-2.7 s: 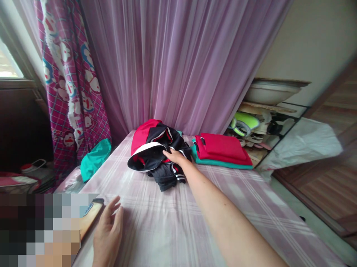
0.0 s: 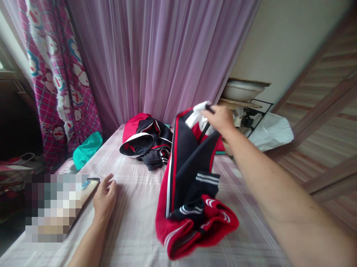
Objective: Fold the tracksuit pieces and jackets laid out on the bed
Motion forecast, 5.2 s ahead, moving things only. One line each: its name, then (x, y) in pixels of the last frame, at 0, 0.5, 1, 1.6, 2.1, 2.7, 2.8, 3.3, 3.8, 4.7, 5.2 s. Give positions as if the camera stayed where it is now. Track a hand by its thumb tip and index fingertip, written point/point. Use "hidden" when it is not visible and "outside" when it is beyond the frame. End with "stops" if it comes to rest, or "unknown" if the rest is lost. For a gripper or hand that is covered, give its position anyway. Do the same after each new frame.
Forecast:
red and navy track jacket: (192, 185) (220, 187) (176, 99) (148, 132) stops
red and navy track jacket: (220, 145) (220, 145) (220, 145) (220, 145) (200, 136) (197, 175) (198, 178) (200, 184) (207, 215) (205, 215) (203, 213)
right hand: (202, 114)/(207, 118) (222, 152)/(228, 157) (170, 121)/(174, 119) (193, 146)/(192, 141) (198, 139)/(199, 140) (198, 158)/(197, 159) (195, 159)/(193, 154) (197, 176)/(196, 176) (198, 174)/(192, 170) (188, 171)/(188, 166) (188, 176)/(189, 166)

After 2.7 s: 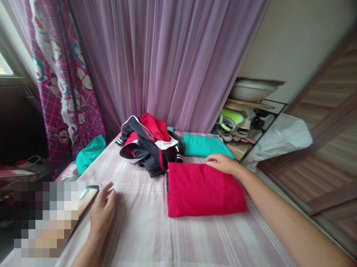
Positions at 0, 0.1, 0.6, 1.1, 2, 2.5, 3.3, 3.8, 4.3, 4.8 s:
red and navy track jacket: (204, 190) (207, 193) (211, 219) (219, 245) (215, 240) (212, 234) (192, 198) (181, 177) (149, 131) (151, 135)
right hand: (205, 166)/(204, 167) (201, 166)/(199, 160) (205, 189)/(203, 187) (205, 184)/(198, 178) (194, 179)/(194, 173) (194, 184)/(194, 173) unknown

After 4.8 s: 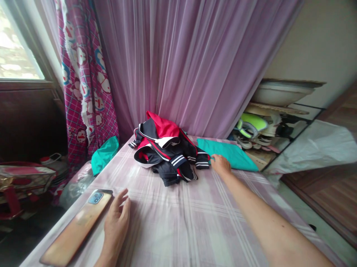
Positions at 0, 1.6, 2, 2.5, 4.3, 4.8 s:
turquoise jacket: (228, 155) (225, 210) (259, 246) (245, 243) (255, 229) (166, 126)
right hand: (211, 160)/(209, 157) (216, 182)/(218, 173) (235, 202)/(251, 209) (221, 189)/(219, 184) (265, 192)/(264, 185) (189, 89)/(197, 89)

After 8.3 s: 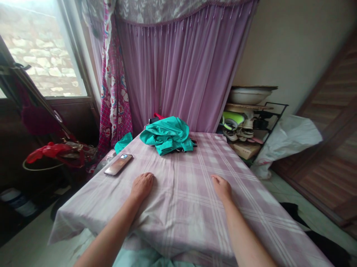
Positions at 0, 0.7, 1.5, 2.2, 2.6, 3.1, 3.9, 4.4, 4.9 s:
turquoise jacket: (167, 134) (167, 134) (167, 134) (167, 134) (170, 135) (175, 136) (182, 175) (203, 182) (195, 187)
left hand: (152, 178)/(154, 179) (151, 177)/(153, 179) (151, 178)/(154, 179) (158, 146)/(158, 144) (161, 135)/(160, 134) (180, 141)/(179, 143) (167, 141)/(163, 133) (207, 179)/(223, 177) (174, 152)/(179, 140)
right hand: (213, 178)/(209, 177) (213, 178)/(209, 177) (213, 178)/(209, 176) (211, 164)/(208, 163) (212, 162)/(208, 163) (217, 160)/(214, 161) (232, 161)/(230, 160) (222, 148)/(223, 142) (204, 161)/(203, 159)

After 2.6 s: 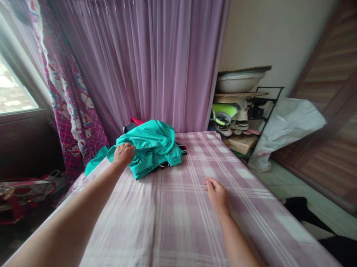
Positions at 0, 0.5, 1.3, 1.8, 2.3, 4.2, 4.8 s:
turquoise jacket: (150, 147) (152, 153) (172, 201) (199, 225) (191, 218) (198, 224) (186, 196)
left hand: (135, 151)/(135, 150) (156, 163)/(158, 163) (143, 159)/(138, 148) (203, 231)/(230, 224) (155, 173)/(160, 155) (157, 187)/(157, 187) (131, 117)/(126, 108)
right hand: (208, 181)/(203, 179) (214, 177)/(211, 175) (235, 175)/(231, 173) (219, 167)/(219, 154) (198, 180)/(196, 174) (219, 154)/(216, 158) (199, 126)/(200, 118)

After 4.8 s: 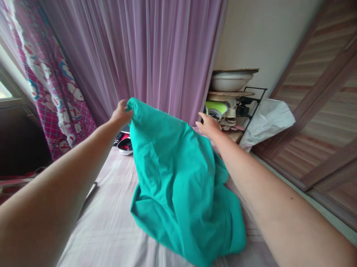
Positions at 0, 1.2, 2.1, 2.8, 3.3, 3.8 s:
turquoise jacket: (184, 185) (169, 171) (174, 173) (175, 171) (169, 175) (166, 144)
left hand: (131, 113)/(126, 104) (119, 170)/(121, 168) (137, 180)/(129, 166) (142, 175)/(140, 173) (131, 165)/(131, 163) unknown
right hand: (196, 123)/(197, 116) (211, 198)/(209, 195) (226, 186)/(224, 173) (211, 192)/(204, 182) (212, 186)/(209, 183) (220, 137)/(216, 126)

